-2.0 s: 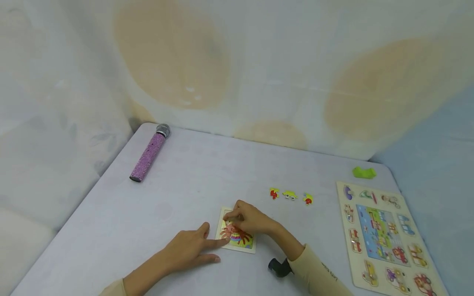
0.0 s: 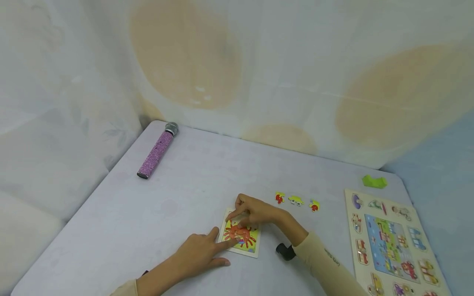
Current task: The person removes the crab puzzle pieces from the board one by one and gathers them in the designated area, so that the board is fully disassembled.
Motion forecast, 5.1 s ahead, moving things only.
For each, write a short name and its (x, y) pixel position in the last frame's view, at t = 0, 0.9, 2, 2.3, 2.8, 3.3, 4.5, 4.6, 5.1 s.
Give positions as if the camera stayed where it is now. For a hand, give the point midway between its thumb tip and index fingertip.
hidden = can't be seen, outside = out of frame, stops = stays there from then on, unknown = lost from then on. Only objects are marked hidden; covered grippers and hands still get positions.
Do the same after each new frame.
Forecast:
yellow puzzle piece with crab's left arm: (231, 226) (234, 223) (234, 220) (235, 220) (251, 215) (276, 210) stops
left hand: (236, 252) (229, 242) (225, 226) (226, 227) (225, 227) (226, 227) (228, 230) (231, 238) (234, 256)
right hand: (234, 222) (238, 221) (237, 225) (237, 225) (252, 217) (277, 212) (252, 222) (247, 224) (242, 224)

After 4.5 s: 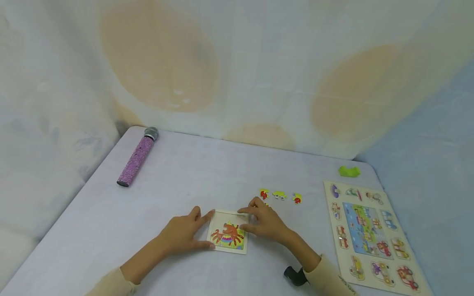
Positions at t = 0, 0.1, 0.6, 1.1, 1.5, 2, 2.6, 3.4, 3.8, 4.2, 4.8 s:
left hand: (216, 230) (220, 237) (224, 255) (225, 253) (225, 249) (231, 225) (230, 228) (230, 228) (226, 225) (216, 231) (215, 232)
right hand: (240, 220) (235, 222) (230, 223) (231, 221) (235, 219) (244, 233) (243, 233) (244, 232) (243, 230) (231, 227) (228, 229)

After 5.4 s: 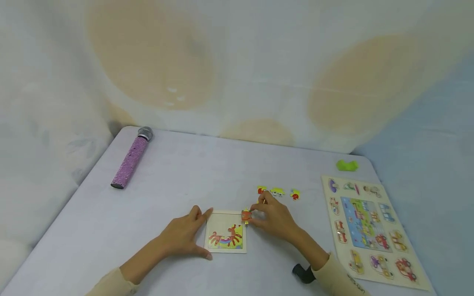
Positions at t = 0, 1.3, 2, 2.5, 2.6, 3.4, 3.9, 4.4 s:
red crab body puzzle piece: (246, 216) (278, 207) stops
left hand: (214, 232) (213, 232) (214, 232) (216, 233) (221, 238) (230, 254) stops
right hand: (250, 218) (248, 227) (240, 232) stops

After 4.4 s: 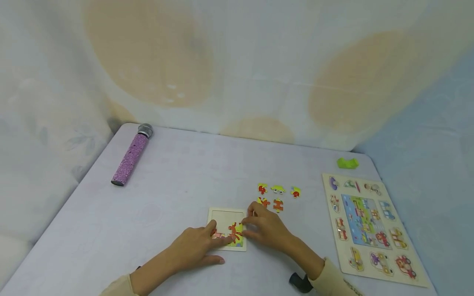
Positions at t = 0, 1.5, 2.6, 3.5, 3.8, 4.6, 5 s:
yellow puzzle piece with crab's right arm: (237, 228) (239, 222) (236, 219) (277, 211) (292, 211) (297, 208) (297, 208)
left hand: (231, 251) (231, 250) (214, 228) (214, 228) (213, 228) (227, 248) (227, 263)
right hand: (242, 230) (244, 224) (241, 220) (282, 214) (295, 214) (258, 216) (223, 227)

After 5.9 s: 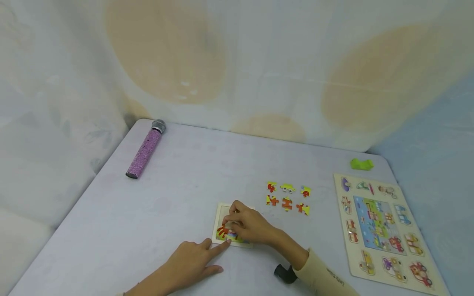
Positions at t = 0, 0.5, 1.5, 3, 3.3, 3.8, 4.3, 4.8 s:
left hand: (229, 256) (218, 227) (221, 223) (223, 224) (224, 227) (223, 229) (218, 229) (218, 223)
right hand: (228, 223) (225, 231) (224, 232) (233, 229) (236, 230) (236, 230) (236, 232) (232, 229)

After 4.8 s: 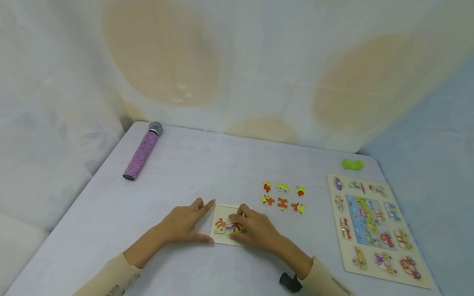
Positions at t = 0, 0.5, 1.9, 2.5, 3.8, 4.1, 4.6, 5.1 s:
puzzle piece with crab's left legs: (221, 225) (221, 225) (251, 218) (267, 215) stops
left hand: (216, 222) (216, 224) (216, 223) (217, 223) (230, 230) (231, 229) (230, 227) (219, 224)
right hand: (230, 228) (221, 227) (252, 221) (267, 216) (241, 229) (241, 230) (244, 226) (232, 229)

